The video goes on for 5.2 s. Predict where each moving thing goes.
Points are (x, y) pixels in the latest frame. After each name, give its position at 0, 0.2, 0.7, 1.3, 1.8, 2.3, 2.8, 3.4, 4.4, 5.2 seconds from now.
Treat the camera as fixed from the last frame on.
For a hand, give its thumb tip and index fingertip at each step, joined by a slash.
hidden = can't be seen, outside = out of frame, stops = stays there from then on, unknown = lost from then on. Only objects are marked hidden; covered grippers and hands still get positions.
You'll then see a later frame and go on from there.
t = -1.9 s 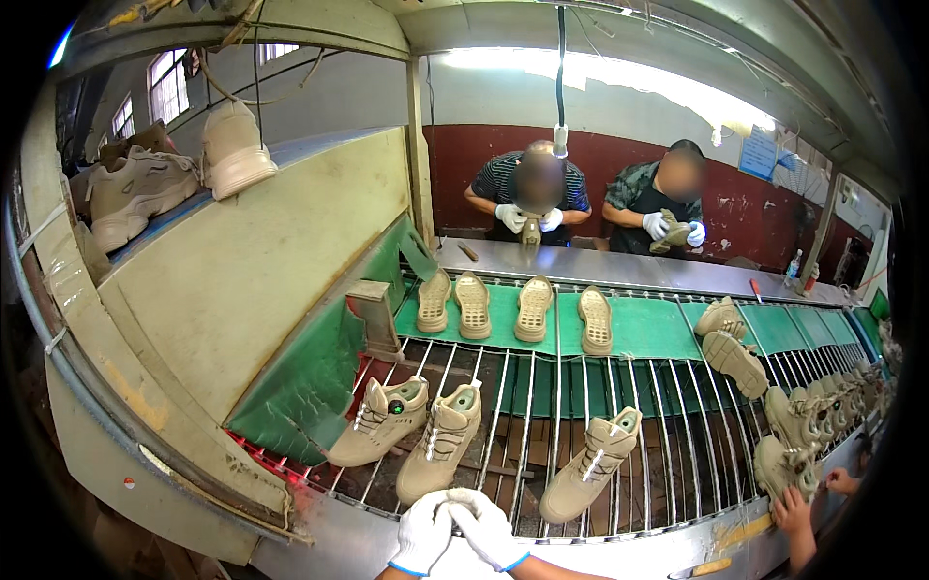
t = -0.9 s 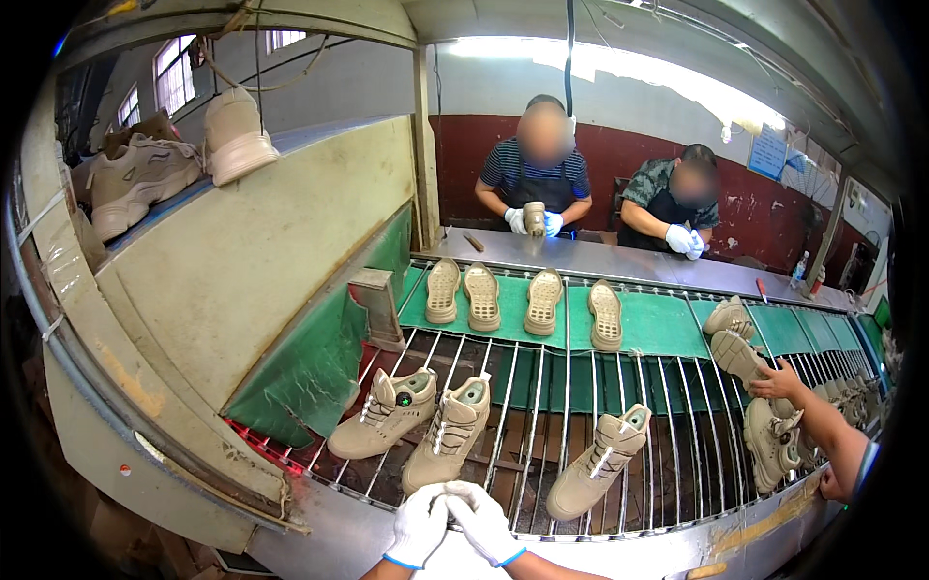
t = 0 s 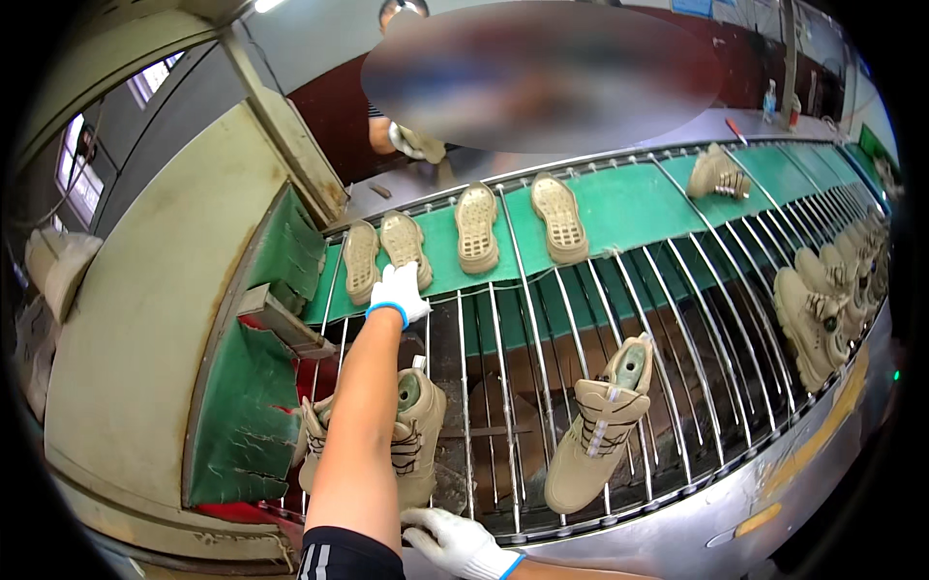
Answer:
tan rubber sole: (405, 246) (400, 259) (295, 256) (318, 277) (439, 426) (462, 442) (462, 455) (452, 437) outside outside
tan rubber sole: hidden hidden hidden hidden (322, 280) (322, 280) (328, 269) (273, 255) (295, 562) (295, 562)
left hand: (424, 304)/(410, 266) (392, 309)/(384, 294) (308, 266)/(286, 264) (292, 246)/(298, 255) (401, 505)/(416, 486) (347, 328)/(331, 312) (341, 305)/(310, 284) (265, 310)/(274, 295) outside/(410, 564) (251, 438)/(249, 453)
right hand: (409, 534)/(404, 517) (403, 537)/(399, 522) (398, 534)/(398, 518) (387, 538)/(386, 520) (460, 458)/(415, 460) (458, 462)/(469, 438) (449, 491)/(479, 459) (440, 463)/(472, 436) outside outside

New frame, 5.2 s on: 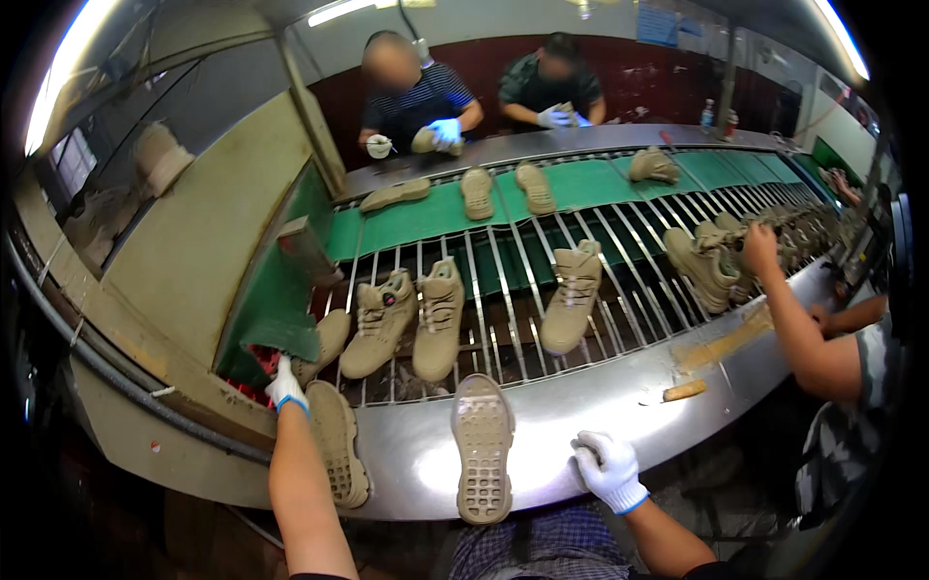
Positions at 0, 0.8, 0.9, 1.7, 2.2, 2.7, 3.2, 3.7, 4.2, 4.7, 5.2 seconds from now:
tan rubber sole: (482, 448) (482, 448) (482, 448) (482, 448) (469, 450) (486, 500) (562, 494) (532, 490) (508, 488) (536, 494) (555, 488)
tan lace-up boot upper: (438, 319) (438, 319) (442, 304) (606, 493) (581, 513) (593, 533) (585, 556) (620, 516) (611, 515) (614, 509) (584, 546)
left hand: (281, 354)/(270, 377) (444, 360)/(432, 320) (443, 362)/(419, 327) (491, 396)/(471, 349) (453, 383)/(468, 375) (451, 448)/(465, 430) (555, 506)/(571, 480) (490, 431)/(498, 409) (470, 433)/(480, 411) (510, 444)/(516, 420) (556, 512)/(567, 477)
right hand: (582, 451)/(582, 440) (583, 447)/(583, 440) (581, 445)/(580, 437) (640, 457)/(582, 478) (588, 538)/(592, 486) (622, 492)/(573, 507) (609, 526)/(575, 527) (650, 485)/(616, 488) (634, 484)/(602, 490) (640, 477)/(608, 475) (603, 518)/(573, 518)

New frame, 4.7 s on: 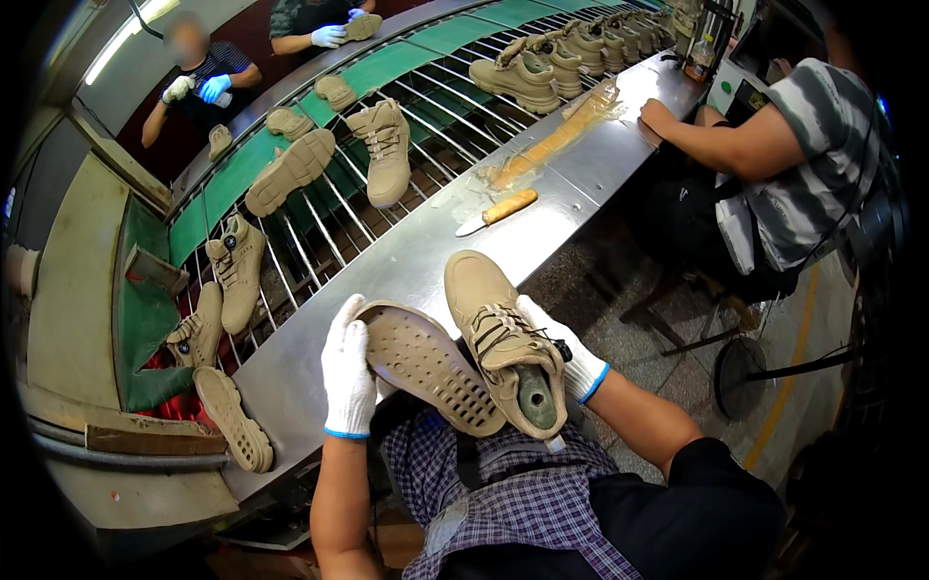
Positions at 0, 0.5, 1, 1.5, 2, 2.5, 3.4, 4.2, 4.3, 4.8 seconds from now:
tan rubber sole: (428, 367) (446, 353) (458, 354) (452, 357) (397, 350) (361, 412) (369, 417) (371, 415) (359, 393) (452, 381)
tan lace-up boot upper: (504, 344) (520, 400) (514, 415) (499, 414) (439, 426) (421, 478) (411, 474) (395, 470) (395, 468) (479, 432)
left hand: (357, 324)/(357, 300) (447, 374)/(436, 332) (475, 412)/(433, 343) (466, 410)/(430, 351) (389, 389)/(354, 350) (331, 420)/(319, 403) (316, 413)/(318, 404) (309, 415)/(328, 402) (319, 400)/(338, 382) (439, 452)/(411, 420)
right hand: (524, 300)/(491, 314) (525, 363)/(498, 377) (515, 382)/(492, 387) (508, 386)/(486, 386) (446, 393)/(436, 380) (395, 414)/(372, 391) (427, 422)/(382, 395) (429, 473)/(386, 418) (407, 453)/(369, 396) (472, 330)/(456, 302)

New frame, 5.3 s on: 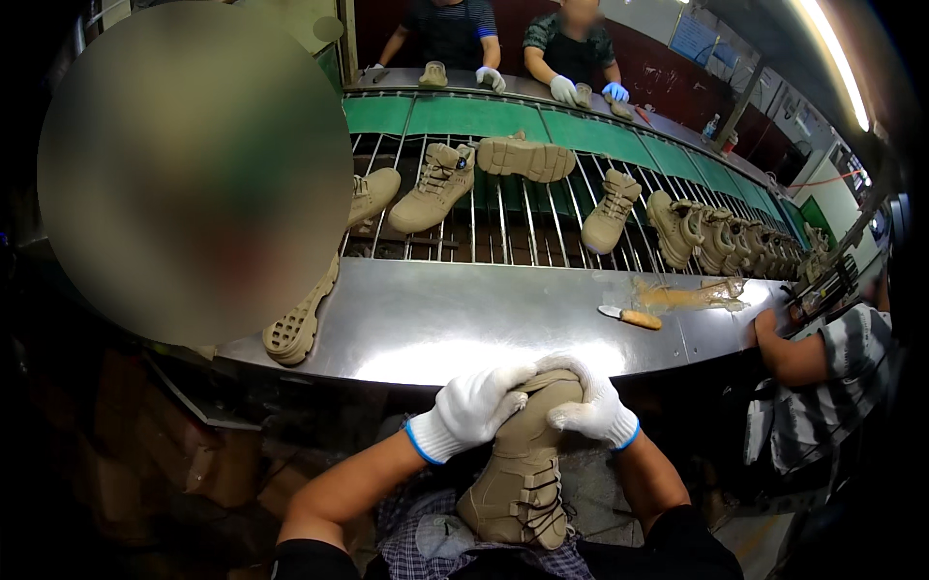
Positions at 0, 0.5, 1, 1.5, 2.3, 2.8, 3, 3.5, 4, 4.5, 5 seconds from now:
tan rubber sole: (534, 383) (524, 403) (527, 413) (516, 401) (539, 401) (511, 480) (518, 447) (524, 472) (522, 458) (512, 468) (594, 353)
tan lace-up boot upper: (523, 467) (530, 469) (527, 472) (519, 467) (508, 455) (514, 439) (521, 422) (521, 411) (516, 414) (506, 427) (515, 352)
left hand: (519, 391)/(522, 364) (509, 428)/(515, 390) (502, 443)/(532, 393) (498, 429)/(492, 403) (438, 405)/(471, 411) (525, 386)/(530, 404) (518, 372)/(526, 378) (506, 495)/(500, 453) (511, 484)/(492, 448) (481, 465)/(471, 405) (544, 413)/(517, 308)
right hand: (542, 421)/(536, 366) (557, 412)/(546, 372) (562, 423)/(548, 382) (549, 415)/(556, 341) (584, 477)/(615, 388) (502, 501)/(527, 439) (514, 489)/(538, 412) (517, 500)/(541, 447) (522, 483)/(536, 429) (505, 484)/(525, 427) (582, 340)/(567, 289)

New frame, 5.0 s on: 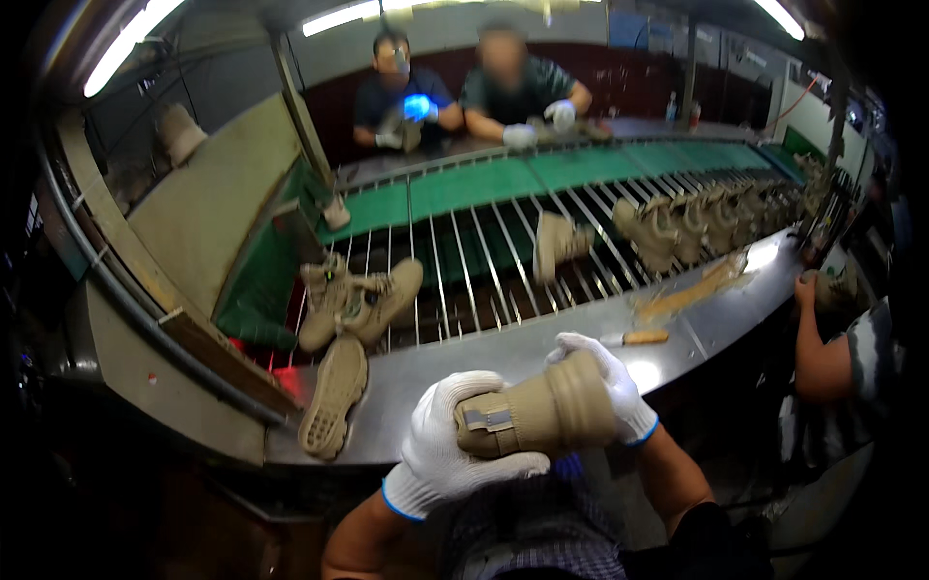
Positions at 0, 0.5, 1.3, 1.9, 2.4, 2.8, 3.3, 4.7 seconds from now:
tan rubber sole: (584, 402) (564, 337) (503, 321) (486, 319) (513, 351) (495, 361) (500, 371) (501, 349)
tan lace-up boot upper: (511, 418) (525, 362) (463, 335) (448, 339) (509, 381) (499, 398) (493, 401) (521, 379)
wooden-handled knife: (637, 338) (637, 338) (637, 338) (637, 338) (637, 338) (637, 338) (637, 338) (543, 355)
left hand: (541, 465)/(498, 386) (556, 388)/(504, 346) (465, 320)/(426, 300) (450, 318)/(412, 304) (545, 413)/(534, 387) (544, 437)/(552, 419) (543, 456)/(542, 426) (501, 391)/(480, 353)
right hand: (573, 391)/(555, 346) (555, 311)/(536, 307) (475, 286)/(465, 251) (512, 378)/(512, 342) (553, 364)/(550, 344) (543, 386)/(550, 374) (530, 352)/(522, 353) (534, 372)/(552, 362)

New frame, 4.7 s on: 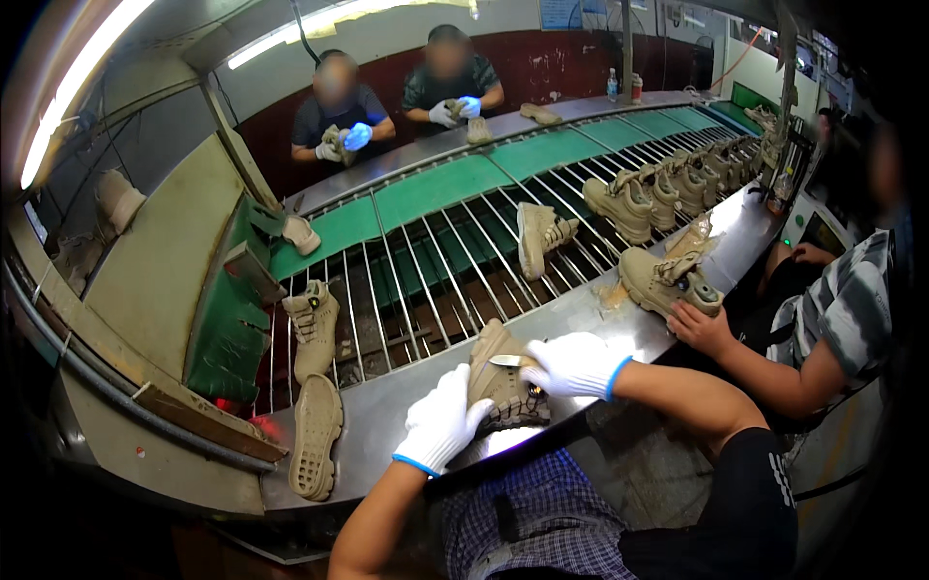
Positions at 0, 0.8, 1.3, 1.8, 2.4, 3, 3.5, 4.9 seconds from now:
tan rubber sole: (478, 362) (466, 362) (477, 345) (443, 348) (418, 333) stops
tan lace-up boot upper: (505, 389) (499, 380) (509, 371) (478, 355) (418, 310) stops
wooden-handled knife: (523, 361) (556, 350) (559, 346) (565, 347) (561, 344) (556, 344) (556, 339) (560, 354)
tan lace-up boot with sole: (541, 236) (541, 236) (541, 236) (541, 236) (541, 236) (541, 236) (541, 236) (559, 220)
left hand: (486, 404)/(457, 369) (484, 432)/(467, 384) (500, 401)/(477, 361) (464, 397)/(437, 363) (357, 361)/(338, 352) (434, 342)/(418, 332) (366, 398)/(349, 386) (421, 439)/(405, 427)
right hand: (516, 380)/(533, 366) (561, 365)/(568, 348) (559, 364)/(569, 347) (570, 361)/(576, 344) (566, 359)/(574, 344) (570, 355)/(575, 341) (562, 353)/(568, 333) (516, 239)/(521, 234)

